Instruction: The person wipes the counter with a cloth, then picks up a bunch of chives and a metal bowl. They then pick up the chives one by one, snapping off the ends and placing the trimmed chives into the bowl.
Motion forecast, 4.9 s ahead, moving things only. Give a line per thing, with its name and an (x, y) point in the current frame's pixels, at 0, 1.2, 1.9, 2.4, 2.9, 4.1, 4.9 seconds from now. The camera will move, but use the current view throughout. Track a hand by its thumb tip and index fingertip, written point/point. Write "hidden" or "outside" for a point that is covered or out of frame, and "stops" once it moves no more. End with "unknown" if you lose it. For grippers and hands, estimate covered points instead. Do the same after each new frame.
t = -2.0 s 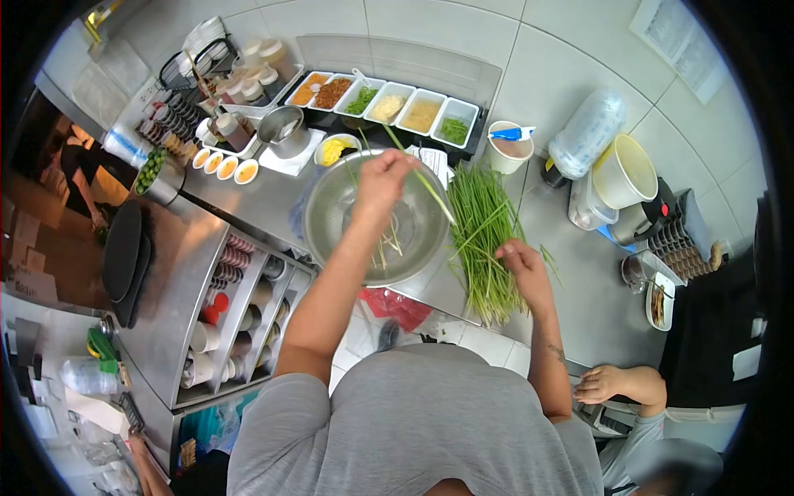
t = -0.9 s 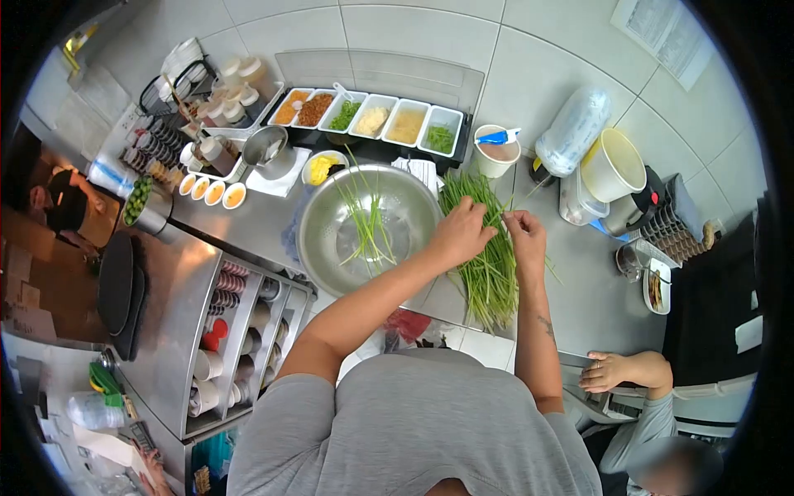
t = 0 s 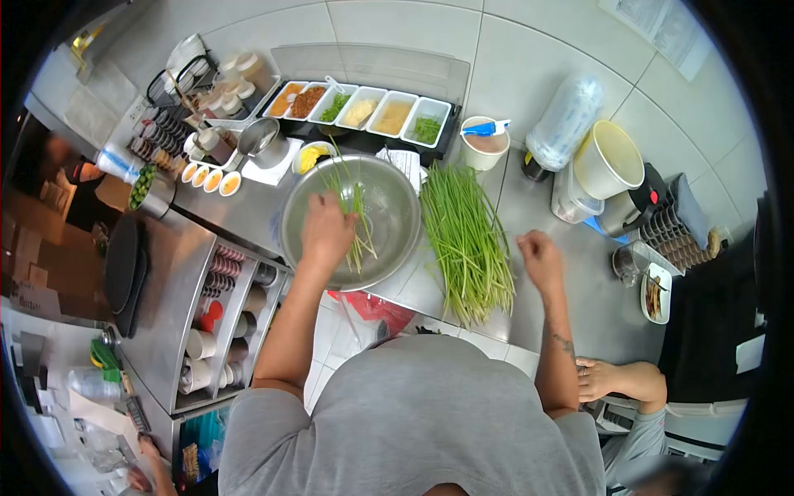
chive stalk: hidden (525, 205) (462, 234) (416, 219) (343, 237) hidden hidden
chive stalk: hidden hidden hidden hidden hidden (480, 247) (452, 235)
left hand: (355, 213)/(345, 204) (448, 278)/(436, 272) (447, 238)/(450, 249) (416, 251)/(416, 260) (345, 233)/(351, 243) (461, 221)/(461, 222) (454, 227)/(450, 236)
right hand: (516, 242)/(525, 249) (513, 222)/(511, 223) (468, 229)/(460, 225) (463, 188)/(454, 186) (477, 176)/(475, 182) (513, 278)/(515, 274) (461, 254)/(461, 250)

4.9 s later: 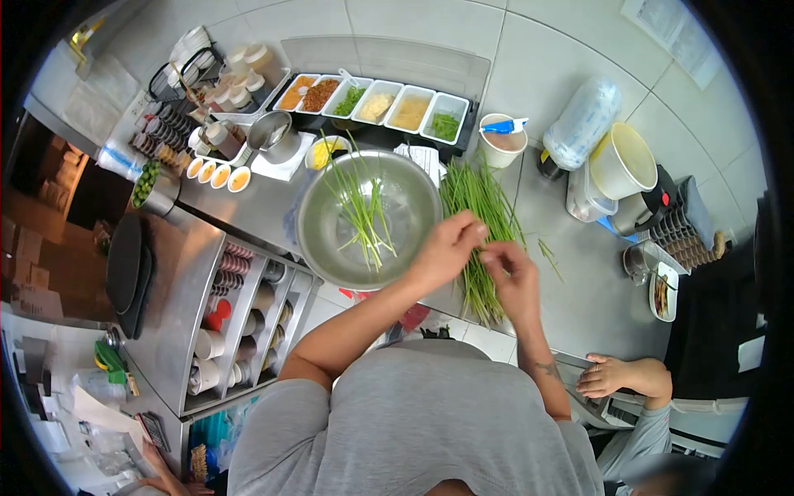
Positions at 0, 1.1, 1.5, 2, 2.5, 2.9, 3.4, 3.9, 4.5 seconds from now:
chive stalk: (479, 236) (495, 257) (512, 253) (493, 221) (408, 208) hidden hidden hidden hidden
chive stalk: hidden hidden hidden hidden hidden (505, 252) (520, 248) (506, 240) (520, 206)
left hand: (481, 227)/(476, 236) (497, 262)/(492, 269) (487, 266)/(481, 268) (487, 242)/(479, 246) (421, 221)/(423, 225) (435, 248)/(435, 238) (498, 268)/(493, 265) (499, 263)/(496, 265) (485, 297)/(486, 292)
right hand: (489, 255)/(487, 250) (505, 279)/(502, 275) (520, 251)/(515, 253) (499, 248)/(497, 246) (495, 289)/(493, 287) (498, 267)/(505, 259) (520, 257)/(516, 259) (505, 250)/(501, 248) (510, 231)/(513, 234)

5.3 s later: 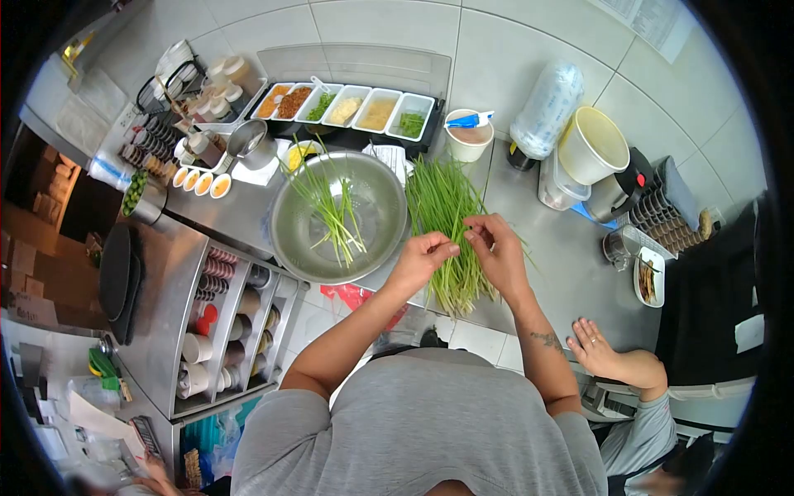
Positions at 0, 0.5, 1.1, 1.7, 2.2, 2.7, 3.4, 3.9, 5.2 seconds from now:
chive stalk: (466, 227) (459, 241) (448, 237) (474, 246) (483, 244) (501, 239) (532, 230) (324, 199) hidden
left hand: (454, 247)/(455, 254) (456, 246)/(460, 247) (448, 242)/(452, 232) (435, 230)/(436, 238) (427, 210)/(430, 214) (436, 211)/(447, 192) (457, 229)/(451, 219) (335, 192)/(332, 196) (480, 249)/(474, 253)
right hand: (470, 233)/(473, 226) (460, 246)/(454, 244) (454, 257)/(454, 253) (464, 263)/(466, 267) (478, 274)/(477, 276) (499, 277)/(500, 281) (517, 259)/(514, 260) (448, 248)/(455, 216) (488, 246)/(487, 247)

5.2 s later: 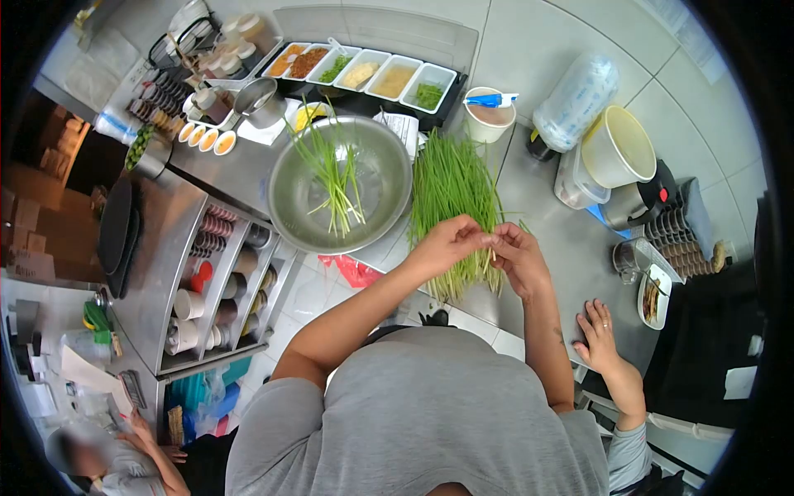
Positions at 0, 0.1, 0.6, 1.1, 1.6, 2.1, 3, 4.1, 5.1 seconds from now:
chive stalk: (494, 227) (485, 226) (463, 219) (437, 236) (395, 252) (393, 255) (383, 234) (315, 184) hidden
left hand: (484, 237)/(478, 240) (479, 240)/(474, 241) (459, 234)/(458, 239) (427, 241)/(424, 217) (374, 270)/(381, 239) (367, 272)/(382, 246) (330, 262)/(343, 234) (317, 199)/(317, 177) (456, 241)/(458, 232)
right hand: (493, 235)/(493, 236) (488, 232)/(488, 233) (462, 248)/(465, 231) (440, 243)/(441, 249) (508, 206)/(502, 204) (427, 222)/(405, 215) (449, 221)/(440, 229) (537, 210)/(534, 199) (520, 244)/(512, 244)

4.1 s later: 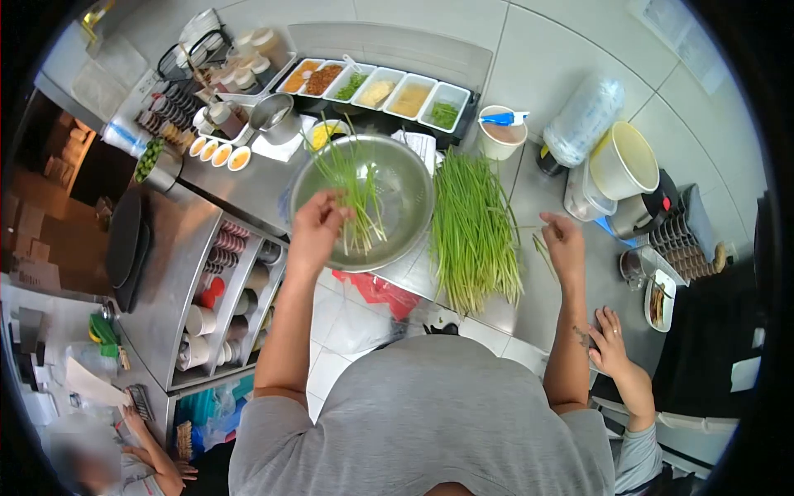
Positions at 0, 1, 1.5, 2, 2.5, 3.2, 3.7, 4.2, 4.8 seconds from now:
chive stalk: hidden (521, 259) (494, 274) (495, 260) (497, 266) (512, 262) (521, 276) (535, 270) (530, 268)
left hand: (345, 217)/(344, 196) (478, 256)/(479, 248) (500, 257)/(493, 262) (498, 248)/(495, 252) (483, 238)/(475, 235) (454, 235)/(457, 214) (458, 244)/(470, 239) (468, 215)/(473, 210) (494, 248)/(495, 242)
right hand: (552, 225)/(548, 214) (537, 258)/(529, 257) (496, 287)/(495, 285) (488, 278)/(487, 280) (516, 282)/(512, 289) (531, 289)/(523, 303) (552, 299)/(548, 314) (564, 299)/(558, 312) (561, 289)/(554, 303)

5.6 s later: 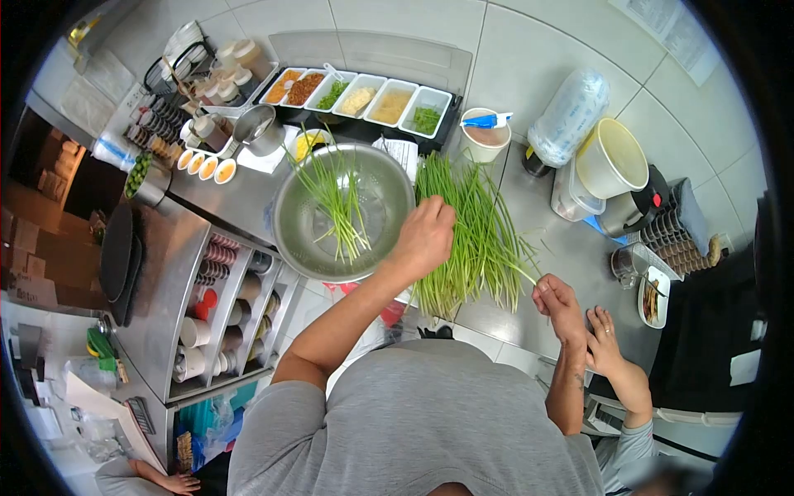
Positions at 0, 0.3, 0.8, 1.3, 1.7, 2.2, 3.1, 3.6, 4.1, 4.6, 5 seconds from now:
chive stalk: (509, 262) (529, 250) (401, 200) (326, 202) hidden hidden hidden hidden hidden hidden hidden
chive stalk: hidden hidden (450, 253) (358, 194) hidden hidden hidden hidden hidden hidden hidden
leafy chive stalk: hidden hidden hidden hidden (490, 209) (534, 230) stops
chive stalk: hidden hidden hidden hidden hidden hidden (508, 247) (508, 247) (507, 262) (503, 258) (520, 264)
left hand: (441, 226)/(450, 211) (459, 230)/(458, 221) (420, 216)/(429, 221) (341, 210)/(346, 219) (376, 228)/(377, 217) (456, 270)/(467, 256) (480, 240)/(487, 208) (455, 224)/(461, 200) (473, 249)/(478, 251) (471, 237)/(470, 241) (475, 247)/(485, 246)
right hand: (540, 283)/(535, 297) (548, 270)/(538, 282) (450, 242)/(437, 255) (359, 183)/(346, 190) (494, 219)/(484, 208) (539, 259)/(543, 259) (529, 279)/(520, 275) (530, 278)/(520, 278) (532, 283)/(523, 278) (528, 284)/(521, 273) (552, 283)/(546, 274)

